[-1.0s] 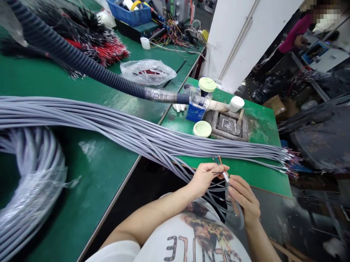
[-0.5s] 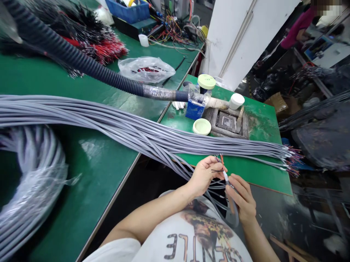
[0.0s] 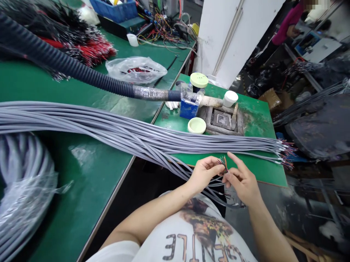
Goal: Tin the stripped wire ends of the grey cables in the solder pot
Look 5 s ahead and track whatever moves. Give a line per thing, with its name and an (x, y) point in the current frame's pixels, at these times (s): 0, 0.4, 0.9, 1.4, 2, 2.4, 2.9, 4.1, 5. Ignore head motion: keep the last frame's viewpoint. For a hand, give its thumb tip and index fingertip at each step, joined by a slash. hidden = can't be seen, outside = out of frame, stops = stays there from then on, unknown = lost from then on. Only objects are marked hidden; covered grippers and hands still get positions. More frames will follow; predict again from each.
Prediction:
grey cable with stripped wire ends: (226, 186) (226, 186) (238, 181) (247, 153) (246, 151) (230, 160) (232, 170) (233, 168) (244, 159)
left hand: (225, 167)/(222, 166) (221, 164)/(221, 163) (222, 159)/(220, 161) (210, 155)/(212, 155) (209, 155)/(212, 155) (218, 158)/(217, 149) (221, 159)/(221, 153) (220, 155)/(219, 155) (214, 157)/(216, 158)
right hand: (227, 173)/(229, 154) (227, 173)/(227, 154) (226, 161)/(224, 162) (230, 121)/(233, 125) (227, 120)/(229, 123) (219, 150)/(221, 134) (225, 162)/(223, 164) (223, 156)/(221, 157) (225, 120)/(230, 125)

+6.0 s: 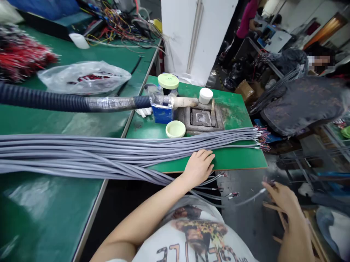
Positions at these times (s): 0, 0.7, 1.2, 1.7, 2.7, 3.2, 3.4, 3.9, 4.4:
grey cable with stripped wire ends: (228, 172) (228, 202) (228, 202) (228, 202) (228, 202) (228, 202) hidden hidden hidden
grey cable with stripped wire ends: hidden (248, 151) (229, 165) (226, 176) (228, 176) (237, 169) (246, 179) (242, 183) (240, 180)
left hand: (212, 165)/(216, 157) (233, 153)/(232, 151) (213, 166)/(213, 164) (218, 161)/(216, 159) (210, 158)/(209, 160) (222, 149)/(221, 149) (230, 142)/(228, 144) (227, 143)/(223, 143) (222, 142)/(224, 142)

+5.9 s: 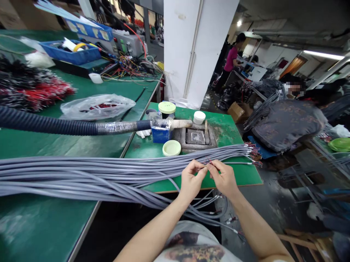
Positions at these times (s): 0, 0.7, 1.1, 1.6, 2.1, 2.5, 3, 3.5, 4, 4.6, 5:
grey cable with stripped wire ends: (225, 198) (217, 188) (213, 179) (207, 175) (219, 166) (219, 166) (219, 164) (207, 169) (217, 165) (219, 164) (221, 156)
left hand: (207, 168)/(204, 172) (193, 167)/(191, 169) (182, 174)/(186, 171) (182, 178)/(186, 175) stops
right hand: (209, 166)/(207, 172) (193, 161)/(195, 166) (182, 142)/(186, 146) (174, 142)/(177, 143) (196, 132)/(199, 135) (200, 133)/(203, 133) (199, 132)/(202, 134) (175, 142)/(178, 143) (191, 133)/(195, 135) (201, 133)/(203, 133) (198, 133)/(204, 137)

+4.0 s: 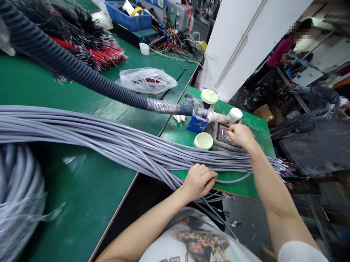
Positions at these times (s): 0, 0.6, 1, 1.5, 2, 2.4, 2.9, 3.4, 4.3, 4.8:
grey cable with stripped wire ends: (247, 175) (245, 172) (257, 168) (276, 205) (256, 188) (251, 197) (245, 198) (239, 206) (269, 172) (254, 144)
left hand: (214, 178)/(217, 176) (214, 178)/(217, 176) (214, 177)/(217, 175) (242, 169)/(239, 164) (242, 170)/(254, 173) (251, 182)/(250, 186) (246, 186)/(247, 189) (239, 189)/(240, 193) (230, 180)/(232, 173) (221, 181)/(225, 175)
right hand: (227, 132)/(229, 134) (233, 133)/(234, 133) (236, 135)/(241, 141) (245, 168)/(246, 174) (247, 183)/(248, 158) (247, 173)/(247, 166) (248, 158)/(245, 165) (235, 174)/(234, 172) (249, 160)/(241, 154) (229, 131)/(224, 130)

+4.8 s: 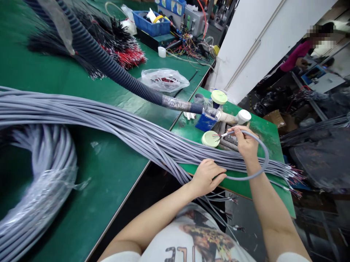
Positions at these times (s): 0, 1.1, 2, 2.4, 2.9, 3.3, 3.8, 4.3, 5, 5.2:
grey cable with stripped wire ends: (261, 143) (260, 137) (263, 140) (261, 139) (265, 198) (243, 205) (242, 212) (241, 213) (239, 214) (246, 219)
left hand: (225, 177)/(229, 173) (223, 176)/(226, 173) (224, 177)/(228, 173) (224, 177)/(228, 173) (229, 170)/(234, 176) (235, 179)/(234, 187) (236, 186)/(234, 193) (235, 189)/(235, 194) (234, 186)/(234, 193) (238, 190)/(239, 192)
right hand: (237, 129)/(232, 129) (238, 124)/(234, 125) (250, 127)/(247, 129) (249, 126)/(245, 128) (249, 184)/(245, 180) (240, 212)/(229, 207) (239, 219)/(228, 212) (238, 219)/(227, 213) (237, 219)/(225, 212) (251, 222)/(238, 214)

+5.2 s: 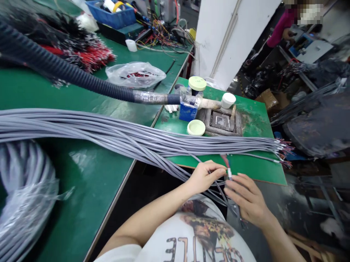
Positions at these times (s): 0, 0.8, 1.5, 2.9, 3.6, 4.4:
grey cable with stripped wire ends: hidden (250, 165) (261, 172) (233, 182) stops
left hand: (224, 170)/(227, 173) (232, 170)/(233, 169) (238, 169)/(240, 162) (221, 163)/(218, 164) (218, 160)/(216, 162) (225, 160)/(224, 161)
right hand: (240, 197)/(228, 192) (261, 167)/(251, 160) (260, 178)/(258, 167) (226, 179)/(221, 183) (225, 179)/(220, 180) (234, 175)/(227, 184)

